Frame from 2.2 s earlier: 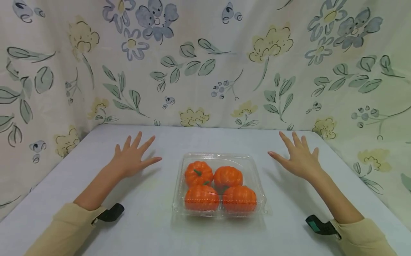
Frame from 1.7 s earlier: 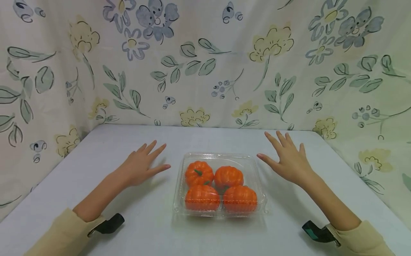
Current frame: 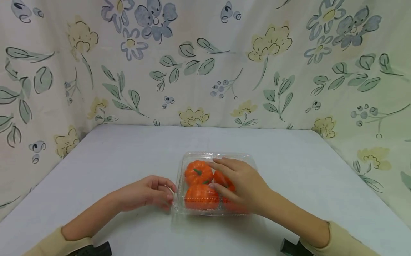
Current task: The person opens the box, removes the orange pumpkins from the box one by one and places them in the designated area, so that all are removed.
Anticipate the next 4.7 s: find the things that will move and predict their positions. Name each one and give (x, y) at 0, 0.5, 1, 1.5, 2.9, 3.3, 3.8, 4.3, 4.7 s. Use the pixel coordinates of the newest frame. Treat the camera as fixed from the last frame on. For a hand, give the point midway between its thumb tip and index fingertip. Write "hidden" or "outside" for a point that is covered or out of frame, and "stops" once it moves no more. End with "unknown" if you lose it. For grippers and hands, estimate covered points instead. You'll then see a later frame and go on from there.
left hand: (173, 198) (172, 207) (173, 214) (174, 213) (172, 211) (172, 210) (171, 209) (171, 206) (177, 195)
right hand: (208, 177) (194, 193) (190, 199) (190, 197) (192, 197) (195, 197) (200, 198) (206, 200) (212, 199)

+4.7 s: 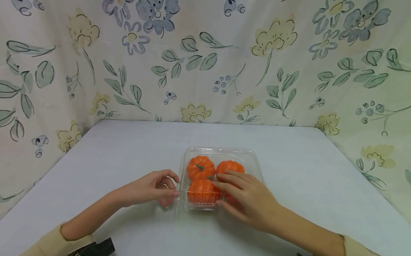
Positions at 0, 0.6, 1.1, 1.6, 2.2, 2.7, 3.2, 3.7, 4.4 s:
left hand: (178, 191) (181, 178) (185, 175) (198, 183) (213, 194) (234, 199) (251, 201) (260, 200) (261, 200)
right hand: (214, 195) (225, 190) (238, 186) (253, 181) (263, 172) (265, 172) (266, 176) (266, 182) (265, 188)

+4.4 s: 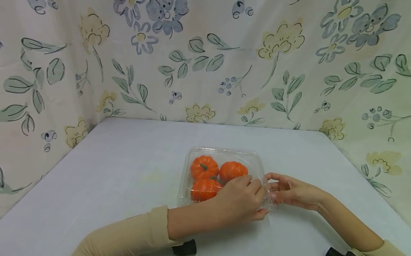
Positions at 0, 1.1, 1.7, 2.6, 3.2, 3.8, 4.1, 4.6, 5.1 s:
left hand: (264, 201) (262, 202) (262, 201) (261, 201) (263, 200) (256, 194) (248, 189) (231, 185) (219, 185)
right hand: (268, 190) (270, 192) (270, 192) (269, 192) (268, 187) (266, 181) (266, 175) (267, 170) (264, 173)

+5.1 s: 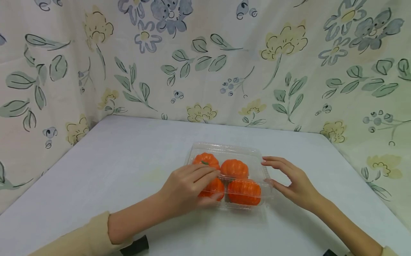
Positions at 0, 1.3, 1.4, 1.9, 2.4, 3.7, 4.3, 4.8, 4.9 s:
clear plastic clamshell box: (227, 176) (227, 174) (227, 174) (227, 173) (227, 167) (227, 159) stops
left hand: (220, 185) (192, 159) (192, 157) (195, 147) (194, 137) (193, 126) (193, 128) stops
right hand: (266, 174) (268, 167) (268, 166) (267, 155) (265, 146) (258, 134) (256, 134) (254, 137) (253, 137)

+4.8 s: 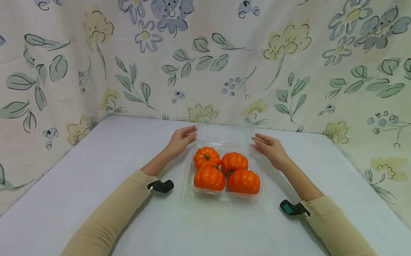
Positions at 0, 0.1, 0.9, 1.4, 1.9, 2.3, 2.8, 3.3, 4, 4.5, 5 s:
left hand: (194, 131) (194, 131) (194, 133) (192, 136) (192, 143) (190, 149) (191, 157) (188, 161) (188, 160) unknown
right hand: (256, 138) (255, 138) (255, 140) (258, 140) (257, 141) (249, 145) (241, 154) (237, 158) stops

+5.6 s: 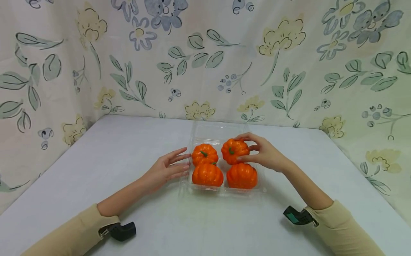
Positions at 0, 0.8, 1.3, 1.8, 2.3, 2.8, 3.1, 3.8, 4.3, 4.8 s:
small orange pumpkin: (235, 151) (243, 148) (252, 144) (258, 143) (261, 143) (261, 142) (261, 142) (262, 142) (262, 142) (266, 141)
right hand: (237, 149) (243, 144) (253, 140) (260, 137) (264, 135) (263, 137) (263, 138) (265, 139) (266, 139) (271, 137)

